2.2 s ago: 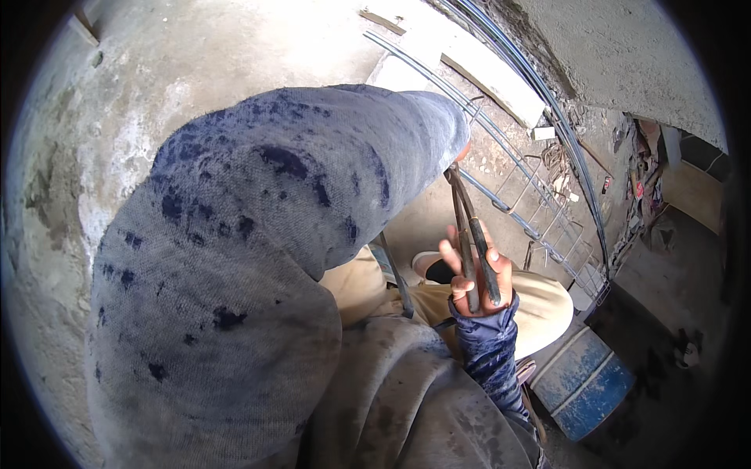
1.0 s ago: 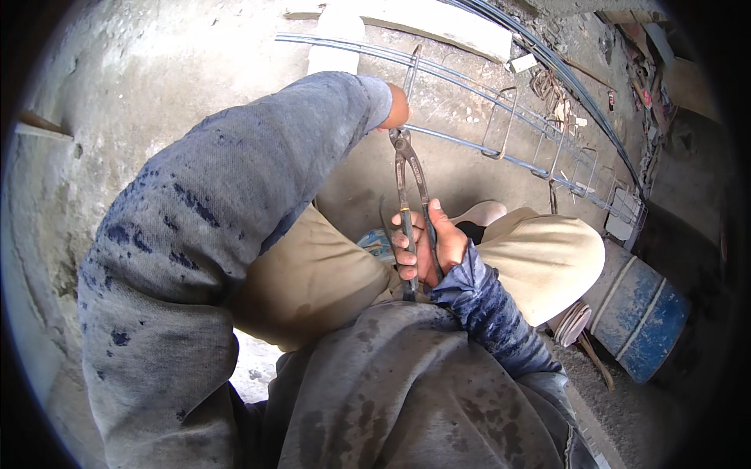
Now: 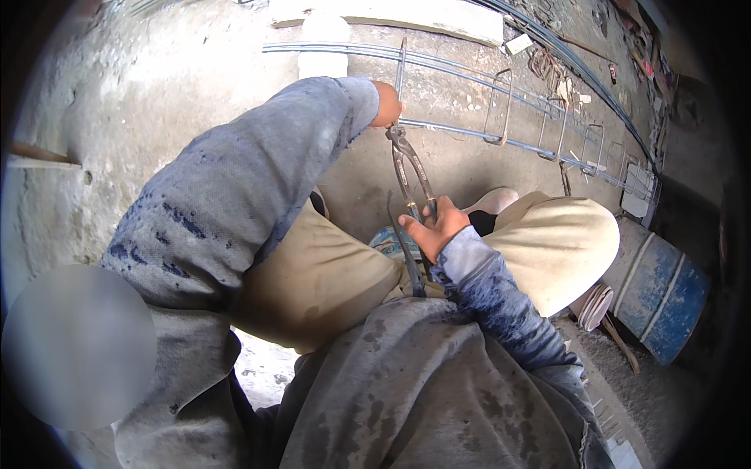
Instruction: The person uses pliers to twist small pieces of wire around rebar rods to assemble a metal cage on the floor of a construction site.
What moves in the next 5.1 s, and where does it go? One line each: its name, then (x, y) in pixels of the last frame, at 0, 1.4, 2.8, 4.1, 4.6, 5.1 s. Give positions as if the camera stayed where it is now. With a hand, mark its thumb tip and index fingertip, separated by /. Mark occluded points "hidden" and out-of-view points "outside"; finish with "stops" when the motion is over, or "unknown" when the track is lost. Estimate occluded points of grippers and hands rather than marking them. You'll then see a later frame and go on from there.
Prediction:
right hand: (408, 222)/(430, 218) (410, 217)/(414, 202) (402, 237)/(414, 222) (409, 215)/(416, 198) (406, 220)/(432, 201) (404, 228)/(410, 205)

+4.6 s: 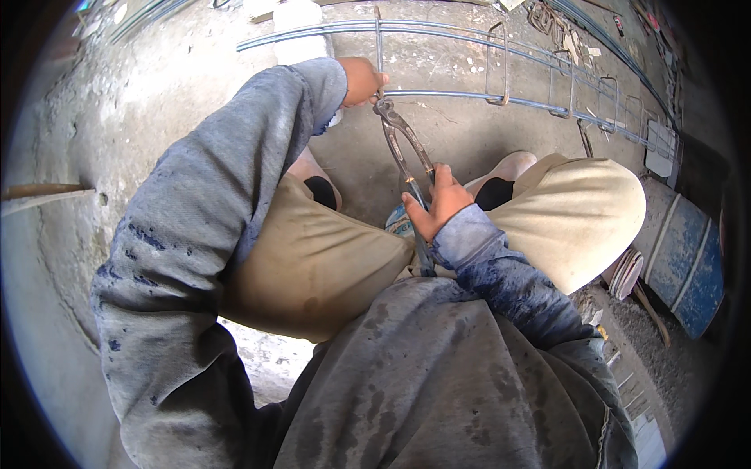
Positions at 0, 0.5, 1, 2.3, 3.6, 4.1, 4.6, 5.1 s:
long-handled steel pliers: (407, 156) (410, 164) (419, 167) (410, 161) (438, 130) (503, 41) (518, 31) (533, 31)
short piece of tie wire: hidden hidden hidden hidden hidden (465, 52) (490, 54) (469, 55)
left hand: (390, 78)/(368, 99) (391, 79)/(364, 99) (391, 76)/(371, 102) (396, 75)/(364, 99) (387, 80)/(361, 102) outside/(443, 49) (532, 61)/(527, 49) (498, 65)/(489, 41)
right hand: (412, 200)/(438, 177) (406, 210)/(412, 184) (423, 196)/(396, 179) (406, 205)/(428, 185) (447, 170)/(467, 154) (538, 90)/(566, 72) (561, 74)/(584, 63) (561, 58)/(582, 49)

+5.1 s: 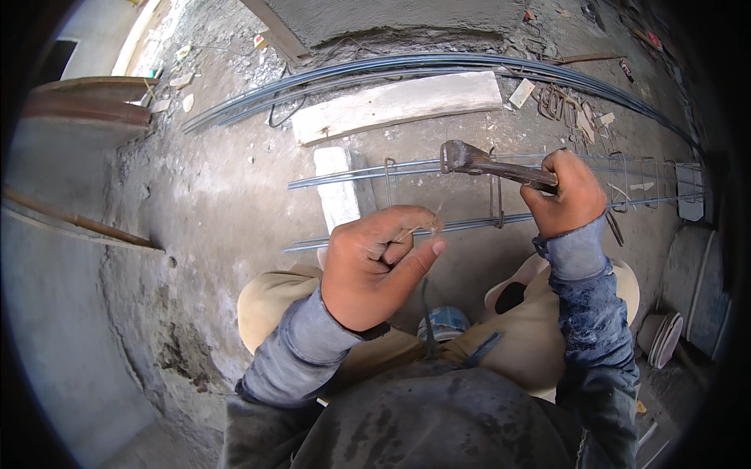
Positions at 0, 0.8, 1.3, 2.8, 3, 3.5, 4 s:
long-handled steel pliers: (502, 169) (458, 248) (439, 288) (423, 307) stops
short piece of tie wire: (432, 225) (392, 254) (391, 220) (437, 220) (436, 224) (431, 252) (435, 247)
left hand: (436, 246)/(432, 225) (386, 249)/(395, 264) (383, 226)/(391, 219) (420, 252)/(427, 223) (414, 247)/(425, 232) (410, 237)/(411, 220) (412, 249)/(419, 214)
right hand: (533, 185)/(549, 171) (490, 252)/(489, 254) (461, 299)/(454, 294) (450, 220)/(428, 224) (454, 225)/(430, 237) (452, 265)/(440, 264) (467, 252)/(454, 240)

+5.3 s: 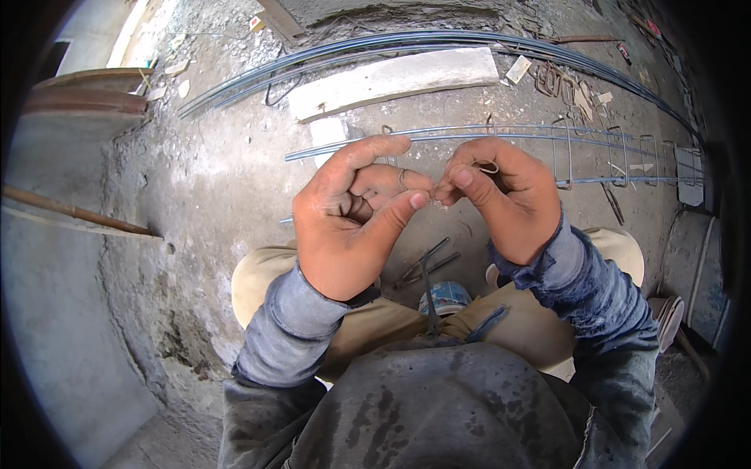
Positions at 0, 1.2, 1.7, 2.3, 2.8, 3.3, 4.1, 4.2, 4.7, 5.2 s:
short piece of tie wire: (444, 181) (429, 175) (440, 181) (429, 227) (434, 188) (443, 151) (440, 183) stops
left hand: (415, 199)/(396, 142) (409, 184)/(410, 169) (413, 178)/(425, 190) (432, 219)/(436, 202) (430, 206)/(428, 194) (437, 189)/(431, 167) (438, 219)/(434, 210) (439, 219)/(432, 214) (437, 211)/(428, 228) (415, 197)/(417, 188)
right hand: (458, 175)/(450, 173) (443, 185)/(430, 187) (467, 181)/(448, 206) (449, 244)/(449, 242) (452, 200)/(453, 192) (458, 160)/(456, 147) (448, 194)/(437, 176) (446, 195)/(439, 180) (453, 189)/(450, 173) (446, 210)/(431, 178)

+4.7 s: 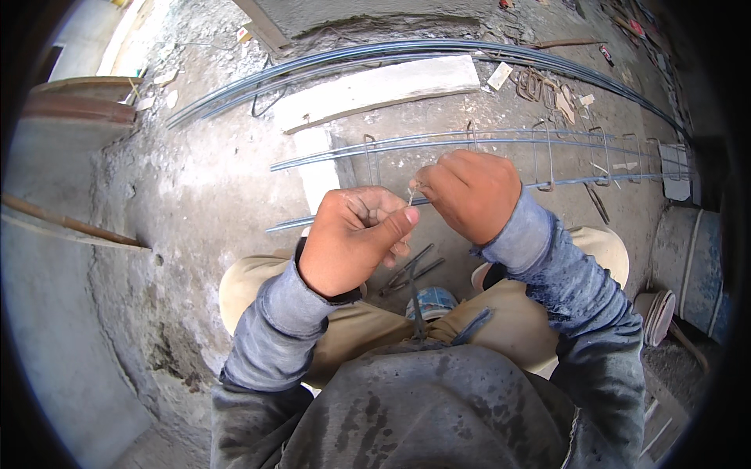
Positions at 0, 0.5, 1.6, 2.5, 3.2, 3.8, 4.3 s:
short piece of tie wire: (414, 189) (417, 184) (427, 213) (422, 190) (429, 226) (413, 218) (392, 207)
left hand: (416, 214)/(408, 232) (394, 202)/(397, 193) (407, 219)/(395, 226) (408, 204)/(400, 239) (412, 243)/(408, 235) (362, 211)/(384, 188) (348, 182)/(363, 166)
right hand: (432, 193)/(429, 178) (426, 214)/(411, 183) (454, 205)/(418, 216) (436, 193)/(434, 178) (439, 224)/(412, 208) (434, 209)/(388, 231) (412, 209)/(398, 211)

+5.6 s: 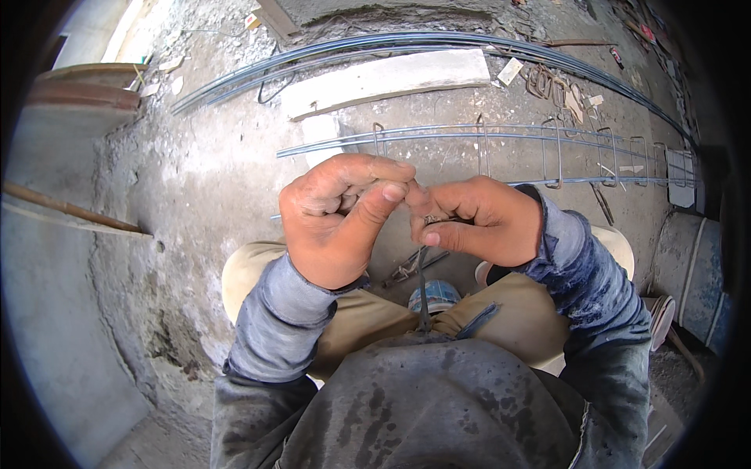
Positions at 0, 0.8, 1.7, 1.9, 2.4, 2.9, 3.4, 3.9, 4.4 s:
short piece of tie wire: (425, 216) (418, 222) (409, 201) (405, 190) (395, 202) (421, 220) (418, 208) (440, 227) (386, 189)
left hand: (393, 186)/(403, 170) (395, 200)/(403, 192) (378, 192)/(387, 177) (345, 157)/(356, 140) (337, 143)/(350, 130) (367, 171)/(377, 154) (370, 185)/(376, 162) (387, 204)/(397, 194) (335, 146)/(344, 133)
right hand: (426, 240)/(416, 235) (424, 222)/(407, 235) (418, 216)/(399, 210) (415, 203)/(404, 188) (427, 200)/(400, 205) (427, 238)/(416, 222) (417, 217)/(415, 200) (419, 211)/(399, 227) (428, 205)/(391, 184)

